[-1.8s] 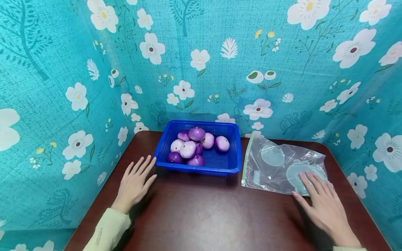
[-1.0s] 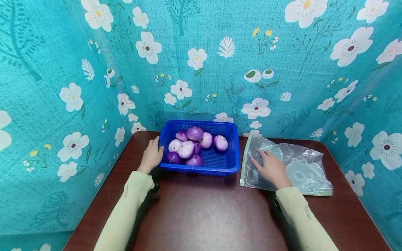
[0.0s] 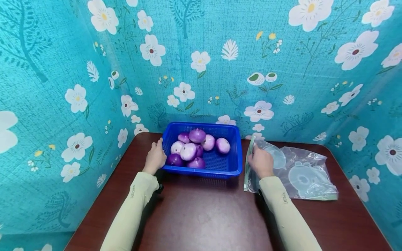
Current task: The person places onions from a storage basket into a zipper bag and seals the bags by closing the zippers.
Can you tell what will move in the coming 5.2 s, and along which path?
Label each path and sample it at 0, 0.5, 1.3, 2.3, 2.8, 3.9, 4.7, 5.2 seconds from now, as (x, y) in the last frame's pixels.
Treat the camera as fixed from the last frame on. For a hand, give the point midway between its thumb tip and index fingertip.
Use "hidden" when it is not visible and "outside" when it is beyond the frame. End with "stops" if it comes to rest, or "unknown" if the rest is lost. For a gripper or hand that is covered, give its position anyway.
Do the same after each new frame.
clear zipper bag: (291, 169) (290, 169) (291, 168) (283, 164) (283, 165) (283, 166) (282, 161) (281, 161)
left hand: (165, 144) (165, 143) (165, 143) (166, 143) (175, 138) (253, 160) (246, 160) (247, 161)
right hand: (257, 154) (258, 156) (262, 150) (270, 143) (269, 144) (267, 146) (291, 141) (291, 141)

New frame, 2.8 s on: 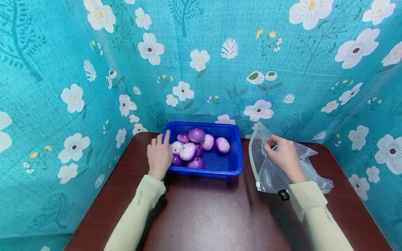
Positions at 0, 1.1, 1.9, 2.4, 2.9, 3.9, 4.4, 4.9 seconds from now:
left hand: (174, 138) (253, 159) (246, 160) (247, 160) (245, 159) (163, 149) (170, 146) (195, 145)
right hand: (269, 144) (268, 145) (292, 140) (292, 140) (288, 142) (287, 144) stops

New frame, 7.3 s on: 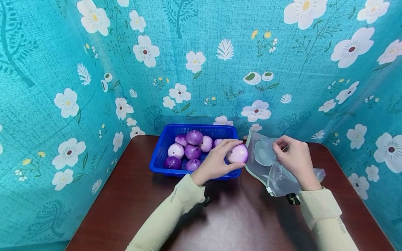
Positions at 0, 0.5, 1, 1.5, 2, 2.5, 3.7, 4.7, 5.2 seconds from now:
pale purple onion: (237, 155) (255, 160) (257, 163) (257, 164) (263, 160) stops
purple and white onion: (192, 165) (192, 165) (192, 165) (192, 165) (192, 165) (192, 165) (196, 165) (197, 165) (198, 158)
left hand: (247, 153) (265, 160) (266, 164) (266, 165) (254, 158) (211, 148) (202, 163) (203, 164) (205, 158)

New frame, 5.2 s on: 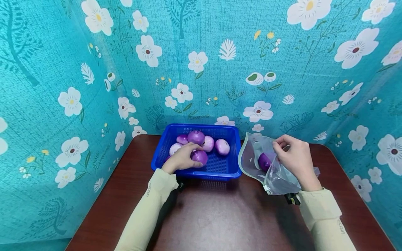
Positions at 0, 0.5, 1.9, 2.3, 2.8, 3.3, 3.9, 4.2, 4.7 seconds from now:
purple and white onion: (199, 158) (209, 155) (243, 154) (246, 157) (256, 166) stops
left hand: (206, 158) (216, 154) (251, 155) (253, 158) (245, 158) (211, 150) (184, 155) (184, 159) (182, 163)

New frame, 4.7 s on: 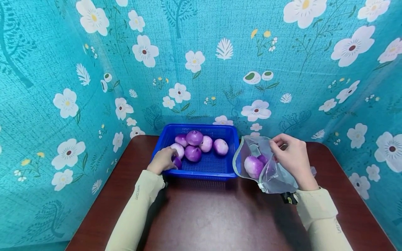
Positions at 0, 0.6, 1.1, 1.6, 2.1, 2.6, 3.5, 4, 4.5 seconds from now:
dark purple onion: (175, 162) (178, 154) (199, 150) (231, 153) (244, 159) (249, 162) (244, 160) (244, 162) (248, 156)
left hand: (181, 163) (184, 154) (202, 148) (235, 153) (248, 159) (252, 161) (249, 160) (247, 162) (236, 153)

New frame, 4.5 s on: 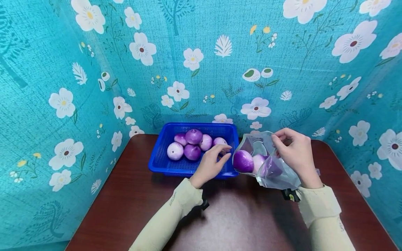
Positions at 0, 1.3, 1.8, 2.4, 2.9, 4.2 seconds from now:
clear zipper bag: (269, 161) (275, 154) (270, 150) (271, 153) (266, 159) (265, 162)
left hand: (235, 152) (242, 147) (239, 140) (239, 146) (235, 154) (211, 131)
right hand: (276, 137) (293, 132) (303, 127) (294, 131) (281, 138) (272, 142)

